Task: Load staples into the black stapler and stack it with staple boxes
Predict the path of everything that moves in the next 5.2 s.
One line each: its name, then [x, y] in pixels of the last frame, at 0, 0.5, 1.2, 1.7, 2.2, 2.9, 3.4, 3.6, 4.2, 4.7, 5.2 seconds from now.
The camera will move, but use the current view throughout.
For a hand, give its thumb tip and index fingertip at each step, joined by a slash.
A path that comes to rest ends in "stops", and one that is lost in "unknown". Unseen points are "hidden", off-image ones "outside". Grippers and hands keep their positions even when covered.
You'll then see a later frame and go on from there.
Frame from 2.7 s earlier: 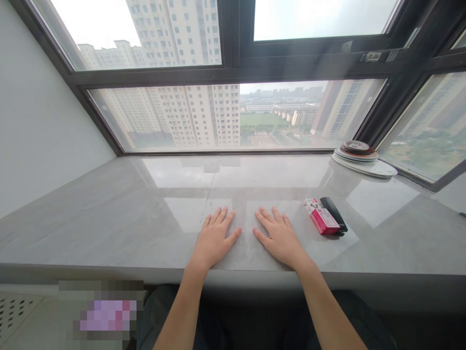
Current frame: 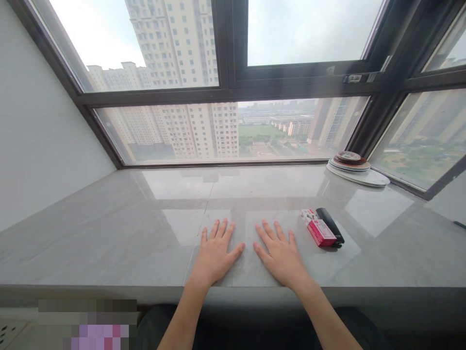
black stapler: [331, 226] [331, 226] [331, 226] [331, 226] [329, 225] [255, 227] [273, 235] stops
pink staple box: [323, 230] [323, 230] [323, 230] [323, 230] [323, 230] [323, 230] [323, 230] [243, 230] [211, 214] [200, 239] [200, 239]
pink staple box: [321, 236] [321, 236] [321, 236] [321, 236] [321, 236] [321, 236] [321, 236] [243, 240] [220, 219] stops
pink staple box: [320, 241] [320, 241] [320, 241] [320, 241] [320, 241] [320, 241] [320, 241] [320, 241] [320, 241] [320, 241] [250, 246]

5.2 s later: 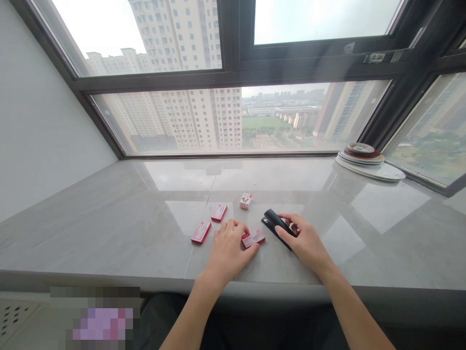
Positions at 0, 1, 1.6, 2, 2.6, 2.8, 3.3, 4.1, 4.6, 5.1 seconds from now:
black stapler: [278, 227] [260, 223] [270, 223] stops
left hand: [256, 243]/[249, 235] [253, 255]/[252, 230] [245, 251]/[247, 241] [249, 251]/[248, 240] [248, 250]/[249, 239] [248, 250]/[248, 239] [247, 249]/[249, 239] [249, 249]/[250, 238] [248, 251]/[246, 236] [244, 237]/[243, 247]
right hand: [279, 226]/[277, 218] [276, 209]/[272, 203] [285, 238]/[284, 250] [267, 237]/[275, 251] [260, 226]/[259, 228] [251, 225]/[251, 229] [257, 224]/[257, 228] [245, 223]/[245, 225] [263, 245]/[262, 245] [269, 239]/[275, 250]

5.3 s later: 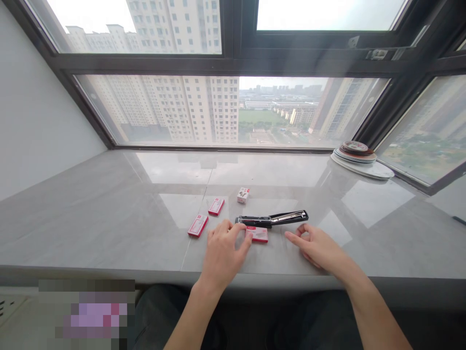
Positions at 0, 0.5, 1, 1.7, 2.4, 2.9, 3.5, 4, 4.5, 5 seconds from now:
black stapler: [272, 220] [272, 217] [255, 211] [266, 217] [272, 224] [272, 223] [242, 223] [177, 213] stops
small white staple box: [243, 195] [243, 195] [243, 195] [243, 195] [243, 195] [243, 195] [230, 208] [208, 206] [187, 205] [167, 203]
pink staple box: [216, 206] [216, 206] [216, 206] [216, 206] [216, 206] [230, 198] [220, 208] hidden hidden hidden
pink staple box: [257, 234] [257, 234] [257, 234] [248, 240] [216, 228] [239, 212] hidden hidden hidden hidden
left hand: [247, 233]/[247, 231] [259, 241]/[251, 223] [260, 242]/[251, 220] [251, 244]/[246, 237] [220, 229]/[213, 206] [243, 214]/[236, 198] [233, 226]/[237, 211] [170, 214]/[174, 203] [167, 210]/[173, 200] [167, 207]/[172, 197]
right hand: [286, 232]/[296, 241] [295, 220]/[290, 212] [262, 206]/[261, 204] [263, 215]/[262, 212] [272, 219]/[270, 217] [271, 219]/[270, 217] [242, 219]/[237, 224] [176, 210]/[178, 215] [206, 211]/[205, 201] [269, 210]/[268, 197]

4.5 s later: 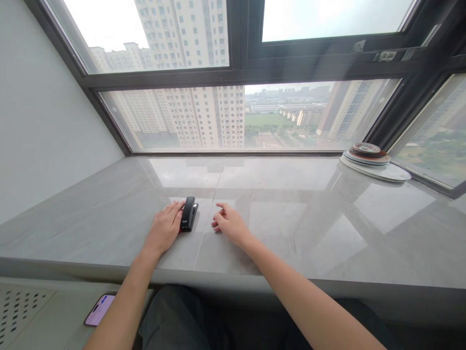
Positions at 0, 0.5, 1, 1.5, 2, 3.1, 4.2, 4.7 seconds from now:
small white staple box: [201, 208] [181, 206] stops
left hand: [181, 213]/[186, 203] [182, 210]/[186, 200] [248, 217]/[245, 202] stops
right hand: [216, 214]/[216, 204] [278, 214]/[277, 201] [276, 217]/[276, 203] [275, 221]/[277, 205] stops

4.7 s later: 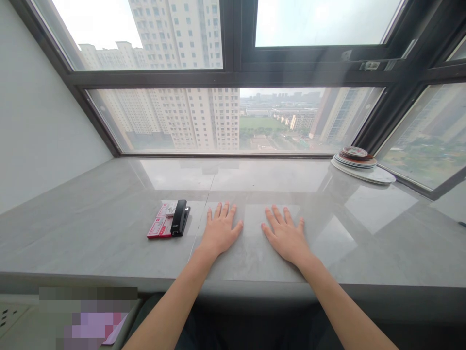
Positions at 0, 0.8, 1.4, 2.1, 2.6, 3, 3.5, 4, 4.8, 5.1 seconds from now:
black stapler: [179, 218] [179, 218] [179, 218] [179, 218] [178, 216] [230, 211] [231, 206] [253, 209] stops
pink staple box: [166, 227] [166, 227] [166, 227] [166, 227] [166, 227] [166, 227] [166, 227] [166, 227] [224, 243] [250, 236]

